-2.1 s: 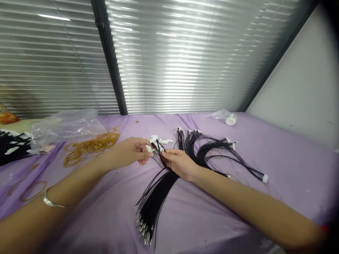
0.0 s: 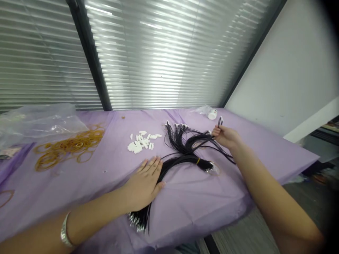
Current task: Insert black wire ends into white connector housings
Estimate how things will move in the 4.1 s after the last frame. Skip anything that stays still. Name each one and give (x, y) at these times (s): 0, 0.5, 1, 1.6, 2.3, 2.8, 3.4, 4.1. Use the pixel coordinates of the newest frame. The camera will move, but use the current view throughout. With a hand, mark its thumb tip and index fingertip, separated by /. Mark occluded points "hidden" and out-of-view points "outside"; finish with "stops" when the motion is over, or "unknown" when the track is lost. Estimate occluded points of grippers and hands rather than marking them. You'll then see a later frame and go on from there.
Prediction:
white connector with attached black wires: (220, 123) (217, 129) (214, 135) stops
white connector housing: hidden hidden hidden (153, 145) (136, 170) (140, 175) (137, 174) (130, 170)
left hand: (165, 183)/(163, 163) (159, 184)/(167, 164) (157, 187)/(164, 192) (133, 170)/(134, 174) (135, 175)/(134, 174) (138, 178)/(137, 177) (138, 182)/(132, 177) (134, 173)/(128, 173)
right hand: (215, 121)/(216, 126) (215, 132)/(222, 128) (153, 154)/(152, 146) (156, 149)/(154, 146) (137, 172)/(135, 169) (133, 182)/(141, 172) (135, 181)/(137, 173) (139, 190)/(138, 190)

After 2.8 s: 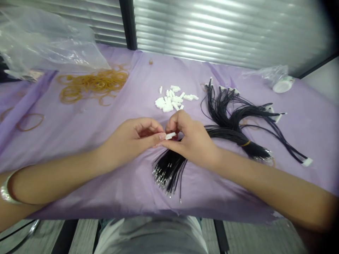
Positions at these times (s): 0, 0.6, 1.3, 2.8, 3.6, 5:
white connector housing: (170, 135) (167, 133) (160, 126) (159, 130) (158, 128) (156, 126)
black wire with metal terminal: hidden hidden hidden (162, 143) (165, 135) (166, 132)
left hand: (168, 139)/(165, 137) (168, 144)/(159, 135) (165, 131)/(156, 129) (162, 135)/(166, 124) (163, 131)/(164, 125) (160, 129)/(161, 123)
right hand: (160, 142)/(172, 133) (163, 141)/(167, 133) (169, 154)/(167, 153) (163, 146)/(159, 146) (170, 137)/(168, 139) (170, 135)/(174, 138)

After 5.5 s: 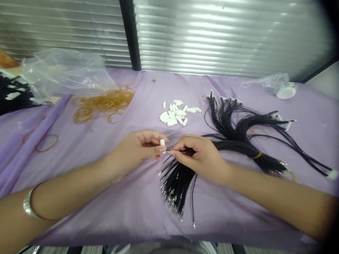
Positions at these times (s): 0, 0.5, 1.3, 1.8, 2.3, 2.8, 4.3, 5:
black wire with metal terminal: (170, 151) (168, 152) (168, 153) (168, 154) (168, 154) (168, 154) (169, 149) (168, 144)
black wire with metal terminal: hidden hidden hidden hidden (170, 152) (168, 152) (170, 147) (168, 142)
left hand: (169, 148)/(168, 143) (168, 148)/(167, 142) (167, 152)/(167, 144) (167, 151)/(167, 145) (167, 150)/(166, 143) (169, 150)/(166, 145) (167, 147)/(165, 143) (164, 143)/(165, 139)
right hand: (174, 153)/(175, 156) (171, 156)/(172, 156) (170, 156)/(171, 156) (168, 155)/(168, 156) (173, 153)/(172, 156) (171, 153)/(169, 157) (177, 148)/(176, 147) (176, 152)/(172, 148)

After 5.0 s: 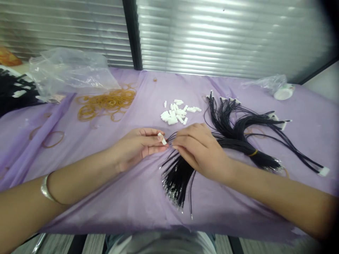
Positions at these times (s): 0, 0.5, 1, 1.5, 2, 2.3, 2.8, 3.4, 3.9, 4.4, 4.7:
white connector housing: (162, 139) (162, 138) (163, 139) (164, 140) (165, 144) (166, 144) (167, 145) (168, 146) (167, 148) stops
black wire with metal terminal: (169, 141) (170, 138) (171, 141) (171, 144) (171, 150) (174, 149) (175, 150) (174, 152) (174, 154) stops
black wire with metal terminal: (169, 139) (170, 136) (171, 139) (171, 142) (171, 148) (174, 147) (175, 149) (175, 150) (174, 153) stops
black wire with metal terminal: hidden hidden hidden (170, 167) (174, 148) (178, 140) (177, 139) (177, 141) (176, 143) stops
left hand: (165, 140)/(167, 136) (164, 139)/(167, 134) (166, 141)/(169, 137) (167, 142)/(170, 137) (171, 144)/(173, 139) (171, 144)/(174, 141) (171, 145)/(175, 140) (173, 148)/(176, 143) stops
right hand: (177, 148)/(173, 145) (177, 150)/(175, 153) (178, 162)/(177, 165) (172, 167)/(171, 168) (182, 150)/(177, 150) (186, 143)/(185, 145) (185, 143)/(184, 145) (185, 144)/(186, 148) stops

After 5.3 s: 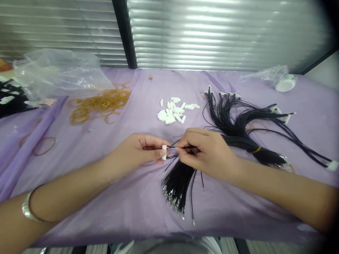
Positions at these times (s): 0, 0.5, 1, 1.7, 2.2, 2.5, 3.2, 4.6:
white connector housing: (164, 152) (166, 153) (165, 153) (165, 150) (164, 151) (166, 154) (165, 155) (159, 135)
black wire with metal terminal: (171, 158) (172, 158) (172, 159) (171, 155) (170, 156) (171, 159) (171, 159) (170, 134)
black wire with metal terminal: (172, 147) (171, 149) (171, 147) (170, 145) (170, 146) (171, 148) (171, 150) (171, 133)
left hand: (170, 152)/(172, 147) (171, 155)/(175, 149) (170, 154)/(174, 151) (169, 152)/(169, 146) (168, 151)/(167, 147) (170, 156)/(168, 151) (168, 153)/(166, 151) (162, 139)/(158, 136)
right hand: (182, 150)/(181, 150) (175, 152)/(176, 156) (174, 149)/(176, 153) (172, 147)/(174, 150) (173, 151)/(175, 150) (173, 151)/(174, 155) (172, 151)/(175, 155) (173, 157)/(165, 149)

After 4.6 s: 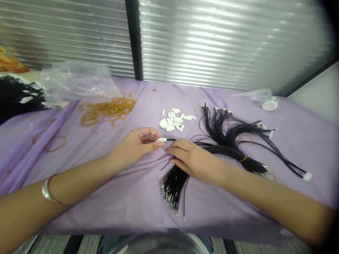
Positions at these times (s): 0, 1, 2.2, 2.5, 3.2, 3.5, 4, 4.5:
white connector housing: (161, 140) (156, 139) (157, 145) (161, 161) (162, 164) (161, 164) (161, 166) (162, 167)
black wire with metal terminal: (171, 140) (165, 145) (164, 152) (167, 166) (169, 168) (168, 169) (168, 172) (169, 172)
black wire with metal terminal: hidden (165, 144) (164, 150) (167, 165) (169, 167) (168, 168) (168, 171) (169, 171)
black wire with metal terminal: (171, 139) (165, 137) (165, 143) (168, 155) (169, 158) (168, 159) stops
black wire with metal terminal: hidden (167, 171) (173, 167) (171, 166) (170, 157) stops
left hand: (164, 144)/(160, 141) (161, 140)/(160, 140) (163, 147)/(164, 150) (169, 165)/(171, 157) (168, 166)/(162, 162) (167, 167)/(163, 163) (169, 167)/(163, 164) (170, 167)/(163, 164)
right hand: (172, 161)/(165, 153) (191, 156)/(184, 144) (178, 163)/(179, 167) (177, 166)/(175, 168) (177, 159)/(177, 160) (177, 160)/(176, 161) (173, 161)/(170, 161) (172, 159)/(169, 159)

